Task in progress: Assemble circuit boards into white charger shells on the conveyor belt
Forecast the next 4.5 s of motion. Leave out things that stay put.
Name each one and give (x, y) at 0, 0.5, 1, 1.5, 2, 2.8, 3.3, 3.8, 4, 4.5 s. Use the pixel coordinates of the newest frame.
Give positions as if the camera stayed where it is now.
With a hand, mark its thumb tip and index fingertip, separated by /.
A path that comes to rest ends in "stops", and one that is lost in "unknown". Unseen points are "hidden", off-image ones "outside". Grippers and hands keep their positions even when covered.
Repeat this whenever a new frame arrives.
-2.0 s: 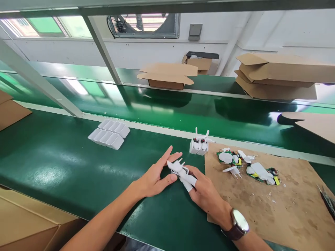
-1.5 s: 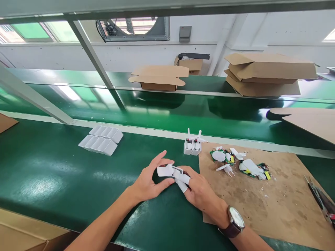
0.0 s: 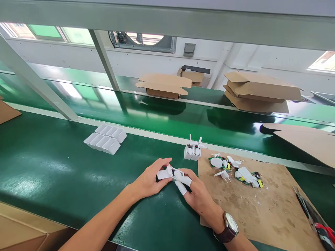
white charger shell with board and plug: (175, 174) (176, 173) (179, 180) (172, 170) (171, 152) (181, 151) stops
white charger shell: (113, 146) (113, 146) (113, 146) (113, 146) (113, 146) (140, 152) (156, 155) (161, 162) (159, 163) (164, 165)
circuit board with white plug: (219, 165) (219, 165) (219, 165) (219, 165) (219, 165) (219, 165) (219, 165) (219, 165) (210, 173) (194, 180)
left hand: (169, 177)/(171, 160) (171, 181)/(167, 153) (177, 189)/(177, 169) (170, 176)/(170, 158) (173, 158)/(169, 142) (131, 149)/(128, 138) (154, 159)/(149, 161) (166, 168)/(161, 169) (165, 169)/(160, 168) (168, 173)/(164, 171)
right hand: (180, 182)/(174, 173) (181, 177)/(176, 171) (180, 174)/(172, 173) (182, 179)/(178, 169) (175, 191)/(168, 185) (176, 191)/(168, 189) (177, 188)/(171, 182) (218, 175)/(211, 163) (208, 180)/(204, 168) (200, 188)/(192, 171)

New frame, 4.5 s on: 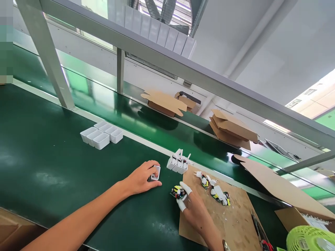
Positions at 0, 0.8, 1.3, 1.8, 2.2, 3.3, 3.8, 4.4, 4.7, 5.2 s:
white charger shell: (154, 173) (153, 171) (156, 171) (155, 176) (159, 175) (160, 179) (160, 179) (161, 182) (170, 185) (166, 179)
circuit board with white plug: (178, 192) (168, 183) (165, 184) (169, 180) (169, 179) (165, 180) (165, 180) (164, 185) (166, 184) (164, 178)
left hand: (158, 181)/(155, 178) (157, 180)/(155, 174) (151, 177)/(160, 157) (156, 187)/(158, 164) (157, 181)/(165, 164) (157, 181)/(167, 169) (158, 183)/(167, 170) (158, 186)/(169, 172) (161, 190)/(169, 167) (162, 182)/(165, 161)
right hand: (183, 199)/(179, 183) (174, 188)/(170, 174) (174, 189)/(169, 175) (176, 185)/(175, 171) (177, 188)/(180, 175) (174, 190)/(173, 175) (174, 190)/(173, 173) (172, 191)/(169, 177) (176, 186)/(174, 175) (172, 187)/(169, 176)

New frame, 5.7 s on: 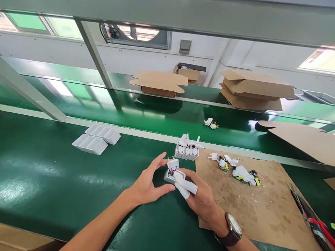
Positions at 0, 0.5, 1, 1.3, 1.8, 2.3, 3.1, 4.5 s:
white charger shell: (173, 176) (175, 177) (175, 176) (174, 178) (172, 177) (177, 181) (178, 172) (167, 168)
left hand: (172, 184)/(165, 152) (167, 174)/(172, 167) (166, 174)/(170, 167) (167, 175)/(169, 167) (173, 189)/(169, 157) (177, 192)/(173, 168) (178, 193)/(168, 156) (166, 172)/(163, 152)
right hand: (180, 182)/(172, 174) (177, 183)/(171, 172) (178, 182)/(175, 169) (177, 183)/(171, 172) (177, 180)/(171, 173) (180, 174)/(170, 173) (184, 177)/(179, 169) (182, 177)/(176, 167)

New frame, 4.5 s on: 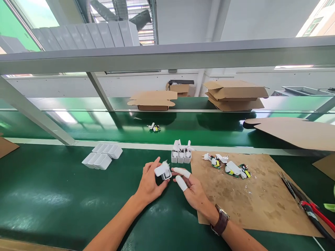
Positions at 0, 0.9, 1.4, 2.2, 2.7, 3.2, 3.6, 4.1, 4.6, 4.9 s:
white charger shell: (164, 172) (170, 155) (170, 155) (170, 155) (164, 161) (170, 176) (172, 176) (175, 176) (175, 177) (168, 172)
circuit board with white plug: (154, 128) (148, 126) (146, 128) (211, 188) stops
left hand: (164, 177)/(159, 158) (154, 137)/(152, 130) (150, 127)/(149, 126) (179, 156)/(176, 143) (167, 165)/(159, 147) (171, 185)/(168, 161) (172, 190)/(166, 157) (174, 184)/(169, 163) (174, 184)/(170, 163) (169, 178)/(165, 158)
right hand: (177, 177)/(171, 170) (171, 193)/(163, 187) (167, 192)/(163, 189) (170, 199)/(165, 192) (174, 186)/(167, 181) (176, 183)/(169, 174) (178, 181)/(171, 173) (178, 172)/(170, 173) (178, 171)/(170, 173) (177, 177)/(173, 169)

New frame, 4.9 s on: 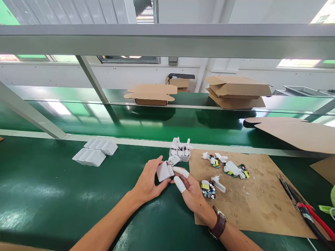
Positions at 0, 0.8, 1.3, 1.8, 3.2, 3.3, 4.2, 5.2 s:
white charger shell: (165, 172) (165, 152) stops
white charger shell: (111, 148) (111, 148) (110, 147) (155, 168) (158, 174) (157, 174) (160, 177) (159, 179)
circuit board with white plug: (208, 189) (208, 189) (208, 189) (208, 189) (170, 195) (169, 194) (174, 175) (169, 180)
left hand: (166, 178)/(163, 157) (164, 157)/(161, 144) (115, 146)/(113, 147) (160, 174)/(154, 177) (161, 185)/(159, 162) (160, 185)/(158, 161) (161, 187)/(161, 171) (158, 181)/(162, 170)
right hand: (175, 177)/(170, 168) (167, 194)/(160, 185) (167, 194)/(159, 187) (179, 195)/(172, 183) (183, 200)/(168, 189) (183, 198)/(169, 188) (183, 181)/(175, 169) (180, 189)/(171, 172)

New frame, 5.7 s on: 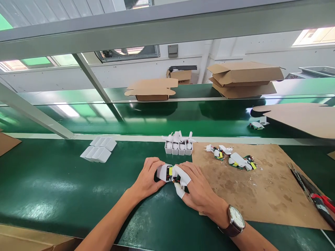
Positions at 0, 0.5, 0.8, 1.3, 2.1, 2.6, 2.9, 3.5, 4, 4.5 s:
white charger shell: (163, 172) (164, 173) (171, 174) (168, 173) (172, 174) (171, 173) (175, 178) (169, 172) (158, 151) (165, 148)
left hand: (161, 175)/(165, 165) (163, 176)/(166, 165) (168, 182)/(171, 164) (167, 179)/(164, 155) (165, 176)/(164, 157) (166, 176)/(164, 157) (172, 184)/(167, 163) (171, 181)/(167, 160) (158, 154)/(152, 141) (166, 130)/(167, 124)
right hand: (181, 181)/(172, 165) (181, 182)/(172, 166) (178, 181)/(173, 167) (177, 179)/(168, 170) (177, 179)/(171, 170) (176, 178)/(169, 170) (177, 169)/(170, 169) (176, 173)/(173, 166) (176, 185)/(168, 179) (173, 188)/(167, 182)

